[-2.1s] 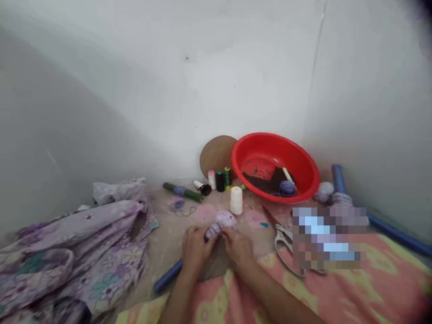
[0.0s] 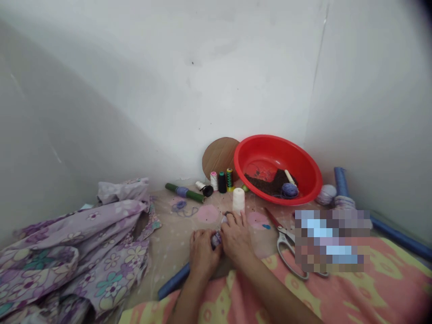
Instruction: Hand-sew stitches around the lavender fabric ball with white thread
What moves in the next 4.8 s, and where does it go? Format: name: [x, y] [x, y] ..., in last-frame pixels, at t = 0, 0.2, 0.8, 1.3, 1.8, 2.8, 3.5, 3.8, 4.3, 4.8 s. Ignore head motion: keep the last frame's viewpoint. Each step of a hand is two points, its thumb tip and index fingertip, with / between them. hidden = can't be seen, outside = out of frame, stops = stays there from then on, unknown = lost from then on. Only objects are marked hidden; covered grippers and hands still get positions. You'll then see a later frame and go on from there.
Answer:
sewing needle with white thread: [219, 222] [219, 220] [219, 215] [223, 207] [253, 195] hidden [228, 225] [226, 232] stops
right hand: [224, 229]/[222, 228] [223, 229]/[220, 225] [219, 227]/[219, 224] [226, 201]/[222, 205] [256, 198]/[253, 199] unknown

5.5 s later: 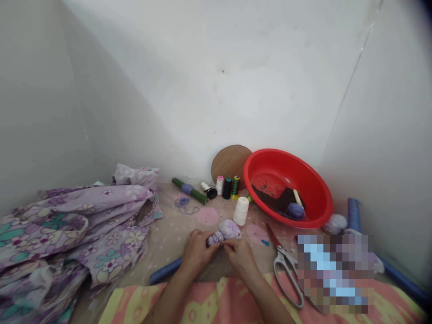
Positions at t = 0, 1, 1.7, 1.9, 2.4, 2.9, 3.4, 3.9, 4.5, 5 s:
sewing needle with white thread: [223, 241] [223, 240] [222, 235] [222, 234] [230, 227] [238, 220] [275, 215] [229, 228] [231, 226] [263, 219]
left hand: [218, 243]/[215, 236] [218, 244]/[215, 239] [217, 245]/[217, 238] [217, 245]/[216, 237] [219, 250]/[216, 242] [223, 254]/[218, 241] [220, 249]/[217, 238] stops
right hand: [228, 246]/[220, 249] [227, 244]/[224, 246] [226, 245]/[223, 239] [229, 245]/[225, 239] [225, 236]/[223, 237] [242, 219]/[239, 222] [280, 216]/[277, 215] [233, 231]/[228, 234] [234, 227]/[232, 231] [268, 219]/[265, 220]

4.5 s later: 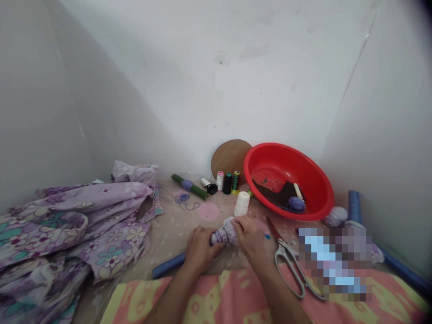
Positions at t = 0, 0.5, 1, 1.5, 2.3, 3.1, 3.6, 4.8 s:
sewing needle with white thread: [232, 221] [264, 213] [289, 214] [233, 222] [222, 234] [222, 236] [221, 235] [220, 224]
left hand: [222, 244]/[217, 232] [222, 244]/[218, 233] [222, 242]/[218, 233] [217, 237]/[214, 227] [217, 235]/[215, 224] [217, 235]/[216, 225] [218, 235]/[216, 225] [217, 239]/[215, 228]
right hand: [235, 221]/[233, 226] [269, 213]/[266, 213] [296, 212]/[295, 210] [237, 225]/[231, 224] [224, 238]/[220, 246] [224, 239]/[219, 246] [224, 240]/[219, 243] [226, 242]/[223, 232]

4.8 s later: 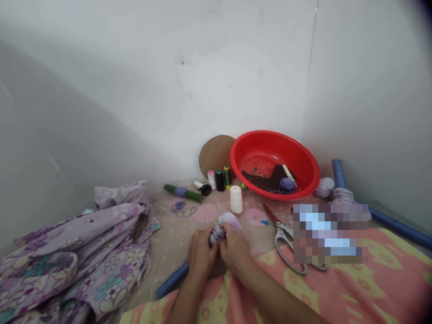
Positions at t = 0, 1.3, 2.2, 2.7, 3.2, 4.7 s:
sewing needle with white thread: [217, 224] [270, 193] [222, 221] [242, 206] [249, 206] [224, 231]
right hand: [226, 241]/[221, 231] [273, 198]/[271, 193] [225, 224]/[223, 231] [245, 207]/[243, 211] [251, 206]/[249, 209] [229, 235]/[222, 234]

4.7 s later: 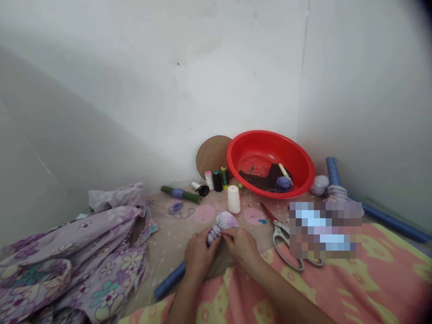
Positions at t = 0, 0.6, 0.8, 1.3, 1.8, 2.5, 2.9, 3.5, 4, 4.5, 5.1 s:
sewing needle with white thread: [222, 231] [223, 232] [222, 233] [222, 232] [221, 230] [217, 225] [225, 219] [239, 208] [250, 198] [237, 204] [221, 224]
left hand: [217, 238]/[211, 228] [217, 239]/[212, 229] [217, 239]/[212, 228] [217, 239]/[213, 228] [217, 240]/[214, 229] [216, 241]/[215, 229] [217, 242]/[213, 229] [218, 247]/[216, 234] [220, 244]/[215, 233] stops
right hand: [227, 235]/[221, 234] [227, 236]/[220, 235] [228, 236]/[221, 237] [227, 235]/[221, 237] [226, 235]/[223, 238] [224, 240]/[218, 229] [233, 228]/[227, 221] [220, 228]/[218, 231] [252, 199]/[249, 201] [243, 208]/[238, 205] [225, 224]/[224, 232]

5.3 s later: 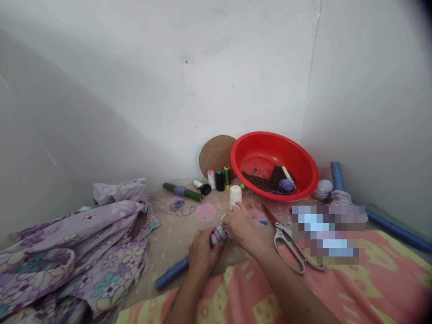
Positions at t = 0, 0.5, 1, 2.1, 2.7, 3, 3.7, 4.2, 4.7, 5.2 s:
sewing needle with white thread: [222, 222] [230, 212] [236, 209] [241, 206] [264, 200] [267, 198] [243, 208] [228, 220] [221, 231] [220, 231]
left hand: [221, 241]/[215, 230] [220, 241]/[216, 229] [221, 242]/[216, 230] [220, 235]/[221, 245] [195, 235]/[194, 248] [208, 253]/[214, 263] [221, 242]/[218, 232] [219, 236]/[213, 231] [216, 234]/[210, 231] [216, 234]/[211, 232]
right hand: [226, 221]/[225, 227] [234, 211]/[233, 216] [239, 209]/[238, 211] [244, 210]/[241, 210] [266, 200]/[263, 200] [268, 199]/[266, 199] [243, 210]/[240, 216] [230, 221]/[226, 225] [225, 234]/[221, 241] [225, 236]/[218, 231]

